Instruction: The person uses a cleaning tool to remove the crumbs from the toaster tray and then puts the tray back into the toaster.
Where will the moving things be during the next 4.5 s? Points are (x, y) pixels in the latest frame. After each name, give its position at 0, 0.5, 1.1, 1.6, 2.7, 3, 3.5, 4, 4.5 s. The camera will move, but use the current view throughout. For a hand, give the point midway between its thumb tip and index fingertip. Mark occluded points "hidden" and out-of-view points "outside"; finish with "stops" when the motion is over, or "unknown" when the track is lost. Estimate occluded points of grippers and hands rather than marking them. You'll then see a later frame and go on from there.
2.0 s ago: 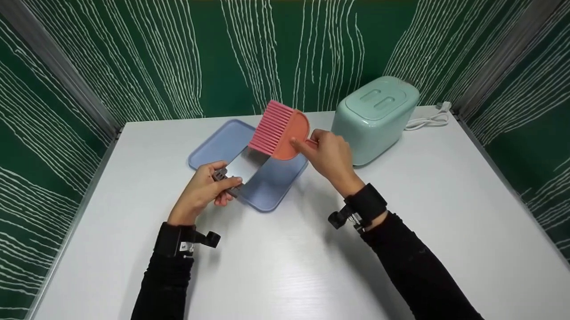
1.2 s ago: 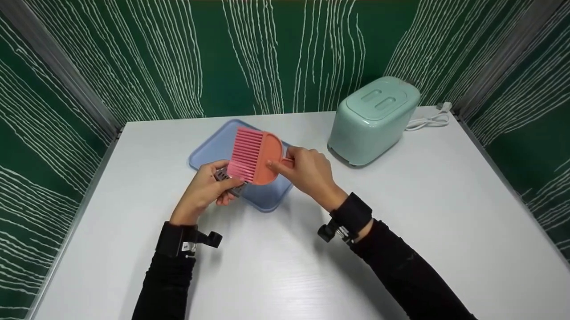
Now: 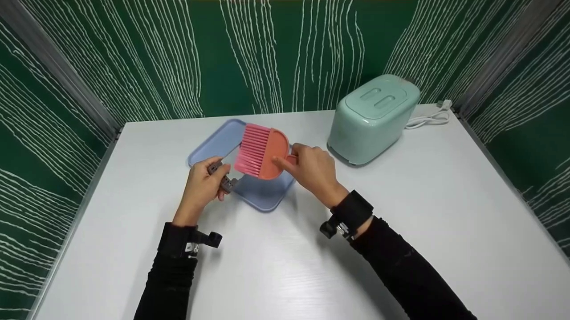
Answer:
orange hand brush with pink bristles: (270, 154) (274, 153) (283, 151) (288, 150) (288, 139) (292, 141) (293, 146) (296, 150) (288, 171)
metal toaster crumb tray: (232, 165) (234, 163) (238, 163) (239, 163) (245, 166) (246, 166) (244, 162) (244, 162) (242, 158)
right hand: (295, 161) (299, 160) (307, 159) (312, 157) (311, 148) (315, 149) (316, 154) (318, 157) (316, 176)

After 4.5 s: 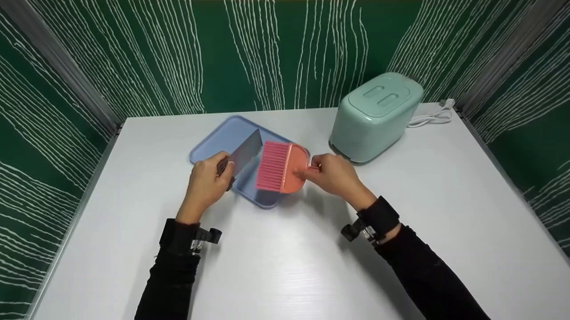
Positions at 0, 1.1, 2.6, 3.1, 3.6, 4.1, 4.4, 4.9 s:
orange hand brush with pink bristles: (290, 168) (278, 184) (289, 173) stops
metal toaster crumb tray: (244, 155) (249, 153) (251, 153) (253, 156) stops
right hand: (318, 173) (307, 185) (317, 177) stops

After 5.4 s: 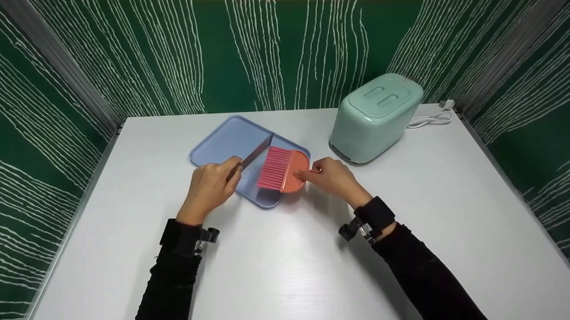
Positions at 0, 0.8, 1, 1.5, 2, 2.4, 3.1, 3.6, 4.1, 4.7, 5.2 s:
orange hand brush with pink bristles: (291, 171) (285, 177) (283, 179) (286, 172) (290, 168) (291, 170) (292, 168) (291, 170) (277, 181) (287, 171) (295, 167)
right hand: (317, 176) (313, 180) (312, 181) (314, 177) (318, 173) (318, 175) (319, 173) (317, 175) (307, 184) (314, 176) (323, 174)

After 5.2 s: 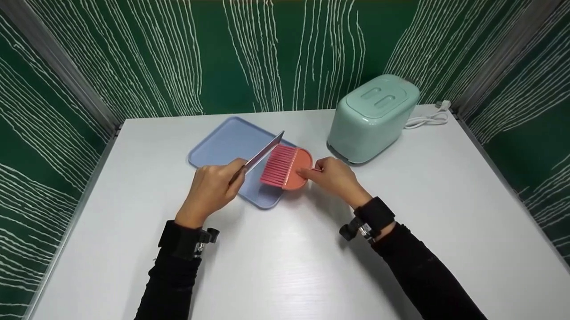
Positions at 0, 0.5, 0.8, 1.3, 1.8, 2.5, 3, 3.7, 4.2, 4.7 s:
orange hand brush with pink bristles: (294, 168) (304, 166) (317, 166) (337, 170) (339, 180) (330, 194) (329, 197) stops
metal toaster crumb tray: (262, 154) (261, 152) (261, 152) (262, 152) (261, 153) (254, 151) (255, 151) (261, 153) (270, 158) (284, 161)
left hand: (256, 169) (255, 168) (254, 167) (257, 167) (258, 167) (254, 163) (254, 163) (260, 165) (269, 166) (284, 167)
right hand: (321, 174) (332, 172) (346, 173) (363, 179) (366, 187) (357, 199) (356, 200) (355, 200) (362, 185) (376, 152)

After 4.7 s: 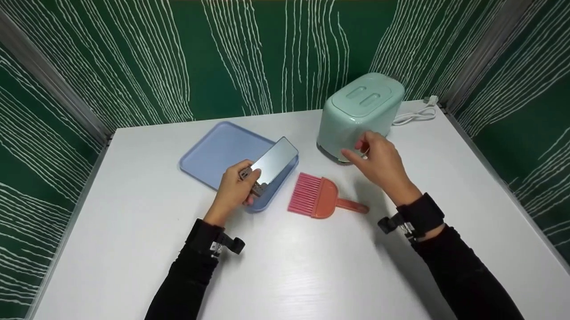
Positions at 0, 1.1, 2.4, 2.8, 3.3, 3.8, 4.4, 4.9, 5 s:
metal toaster crumb tray: (273, 163) (307, 170) (316, 165) (315, 165) (315, 165) (317, 164) (320, 162) stops
left hand: (273, 169) (303, 171) (317, 167) (315, 168) (315, 169) (320, 167) (325, 174) stops
right hand: (363, 150) (357, 117) stops

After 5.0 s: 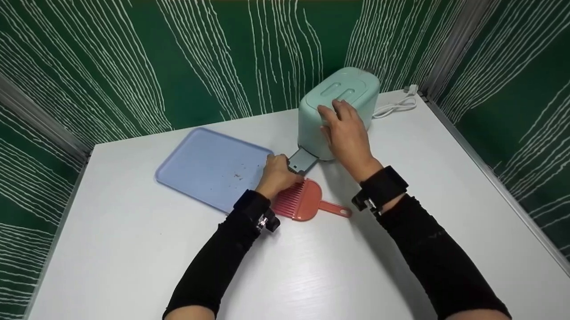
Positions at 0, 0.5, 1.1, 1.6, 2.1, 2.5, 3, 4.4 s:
left hand: (308, 172) (309, 160) (312, 158) (316, 156) (317, 155) (319, 155) (320, 155) (296, 155)

